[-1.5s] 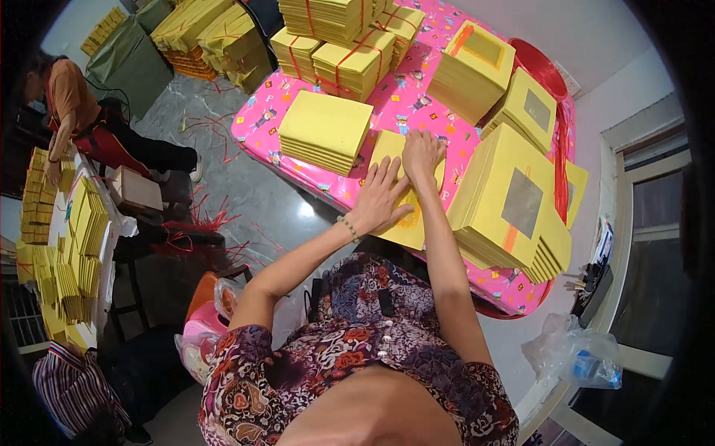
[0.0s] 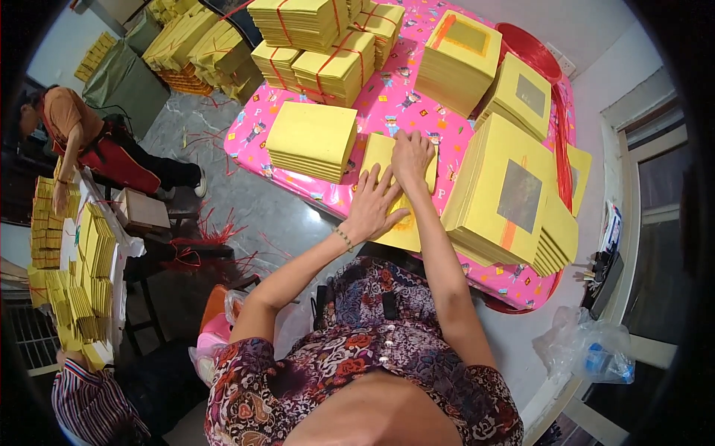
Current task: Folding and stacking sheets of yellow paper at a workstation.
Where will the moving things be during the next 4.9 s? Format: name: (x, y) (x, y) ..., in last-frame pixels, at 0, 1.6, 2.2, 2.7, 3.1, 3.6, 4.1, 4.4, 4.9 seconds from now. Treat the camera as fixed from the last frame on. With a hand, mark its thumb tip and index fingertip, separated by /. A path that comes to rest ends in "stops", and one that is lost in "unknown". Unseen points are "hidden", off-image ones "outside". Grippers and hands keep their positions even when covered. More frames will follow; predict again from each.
folded yellow paper sheaf: (393, 167) (398, 168) (396, 161) (344, 138) (302, 128) (307, 142) (308, 145) (316, 145) (307, 145)
left hand: (408, 211)/(399, 178) (378, 197)/(381, 168) (394, 159)/(374, 151) (336, 138)/(313, 121) (282, 126)/(275, 125) (290, 138)/(282, 139) (289, 137)/(279, 127) (313, 144)/(309, 131) (315, 143)/(312, 125)
right hand: (400, 143)/(399, 137) (394, 190)/(405, 168) (401, 178)/(407, 165) (385, 142)/(404, 121) (339, 126)/(348, 108) (340, 140)/(346, 124) (340, 145)/(349, 123) (339, 147)/(355, 123) (369, 203)/(377, 180)

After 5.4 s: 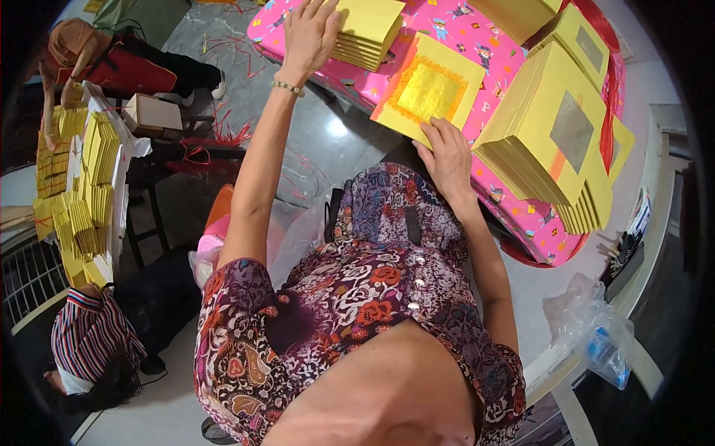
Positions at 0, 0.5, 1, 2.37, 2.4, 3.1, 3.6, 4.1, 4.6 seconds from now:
yellow paper sheaf with gold foil: (429, 90) (427, 97) (410, 124) (401, 146) (401, 147) (412, 157) (430, 112) (435, 111) (444, 93)
left hand: (336, 19)/(334, 1) (364, 104)/(383, 110) (387, 117)/(394, 106) (391, 153)/(399, 139) (390, 152)/(398, 140) (406, 164)/(415, 128) (424, 123)/(425, 95) (433, 103)/(432, 87) (427, 102)/(426, 73)
right hand: (420, 145)/(427, 124) (428, 145)/(431, 136) (433, 158)/(436, 154) (432, 137)/(441, 131) (432, 138)/(441, 132) (425, 140)/(430, 122) (433, 122)/(452, 101) (441, 114)/(451, 100) (438, 113)/(455, 90)

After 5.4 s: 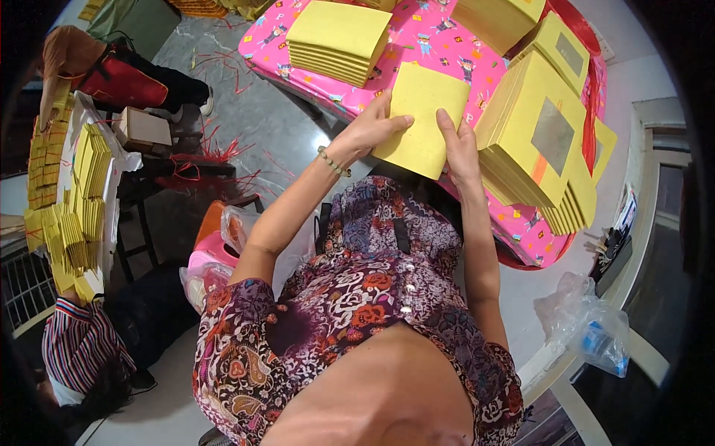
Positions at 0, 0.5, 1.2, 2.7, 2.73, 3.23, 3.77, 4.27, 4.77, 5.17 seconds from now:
yellow paper sheaf with gold foil: (421, 119) (406, 130) (395, 143) (356, 162) (354, 156) (343, 23) (351, 39) (352, 43) (334, 37) (334, 37)
left hand: (415, 118)/(414, 93) (400, 127)/(404, 107) (388, 141)/(392, 113) (346, 155)/(356, 130) (344, 151)/(353, 128) (311, 7)/outside (331, 17)/(327, 8) (334, 14)/outside (345, 47)/(346, 27) (338, 44)/(340, 25)
right hand: (437, 112)/(429, 107) (436, 107)/(426, 104) (414, 155)/(405, 156) (391, 146)/(387, 142) (390, 141)/(386, 138) (378, 27)/(382, 35) (378, 44)/(383, 57) (372, 55)/(389, 63) (383, 56)/(389, 62) (362, 117)/(371, 94)

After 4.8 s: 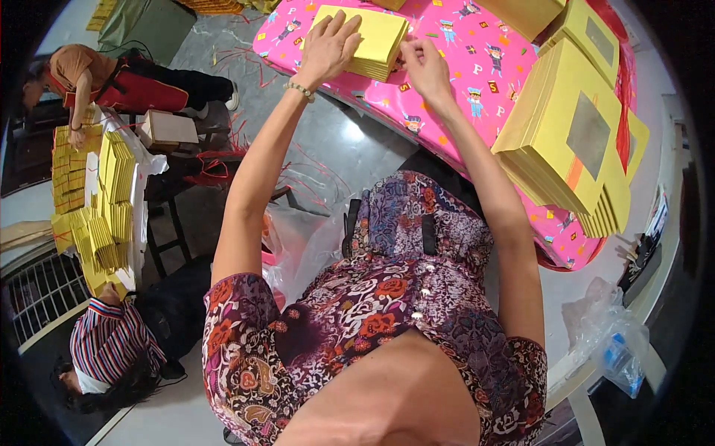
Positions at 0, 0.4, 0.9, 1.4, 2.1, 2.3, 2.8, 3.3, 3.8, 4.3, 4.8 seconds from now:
left hand: (359, 39)/(358, 17) (351, 36)/(352, 15) (343, 34)/(347, 15) (343, 34)/(347, 15) (342, 35)/(345, 16) (341, 37)/(345, 18) (347, 22)/(344, 12) outside outside outside outside
right hand: (399, 45)/(407, 51) (383, 111)/(390, 86) (371, 111)/(382, 77) (369, 109)/(384, 72) (367, 105)/(382, 66) (366, 99)/(387, 60) (426, 157)/(425, 131) (570, 15)/(573, 5) outside outside outside

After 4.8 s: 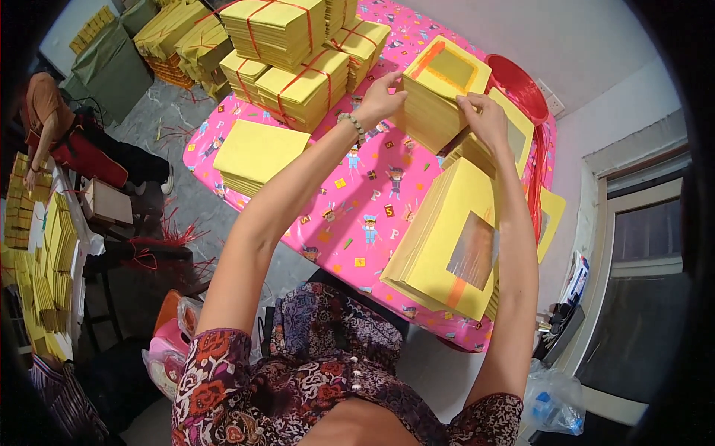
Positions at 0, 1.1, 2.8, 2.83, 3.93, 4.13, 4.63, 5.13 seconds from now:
yellow paper sheaf with gold foil: (448, 69) (450, 70) (461, 68) (460, 68) (496, 198) (496, 200) (496, 196) (503, 211)
left hand: (405, 93)/(398, 71) (406, 94)/(401, 72) (441, 87)/(451, 80) (440, 85)/(451, 78) (438, 172)/(444, 149) (438, 178)/(445, 157) (436, 175)/(442, 148) (463, 194)/(473, 166)
right hand: (460, 98)/(463, 101) (462, 103)/(466, 103) (464, 98)/(468, 93) (464, 97)/(467, 91) (544, 219)/(533, 209) (539, 224)/(528, 215) (543, 223)/(529, 226) (549, 223)/(532, 204)

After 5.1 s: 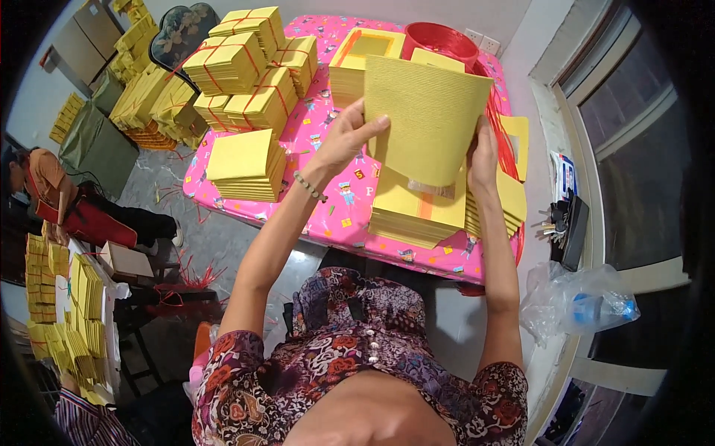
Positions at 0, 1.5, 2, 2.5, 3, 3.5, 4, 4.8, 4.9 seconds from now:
yellow paper sheaf with gold foil: (426, 118) (425, 145) (425, 149) (431, 154) (429, 157) (399, 186) (358, 223) (322, 235) (321, 234)
left hand: (387, 117)/(391, 100) (415, 125)/(418, 121) (412, 137)/(417, 124) (410, 152)/(411, 130) (407, 158)/(409, 138) (379, 175)/(383, 154) (339, 211)/(347, 192) (307, 224)/(311, 210) (304, 223)/(308, 208)
right hand: (483, 120)/(464, 114) (439, 147)/(432, 136) (435, 161)/(434, 144) (444, 163)/(438, 149) (442, 163)/(435, 151) (436, 163)/(426, 158) (393, 204)/(390, 213) (336, 255)/(333, 258) (333, 260)/(329, 261)

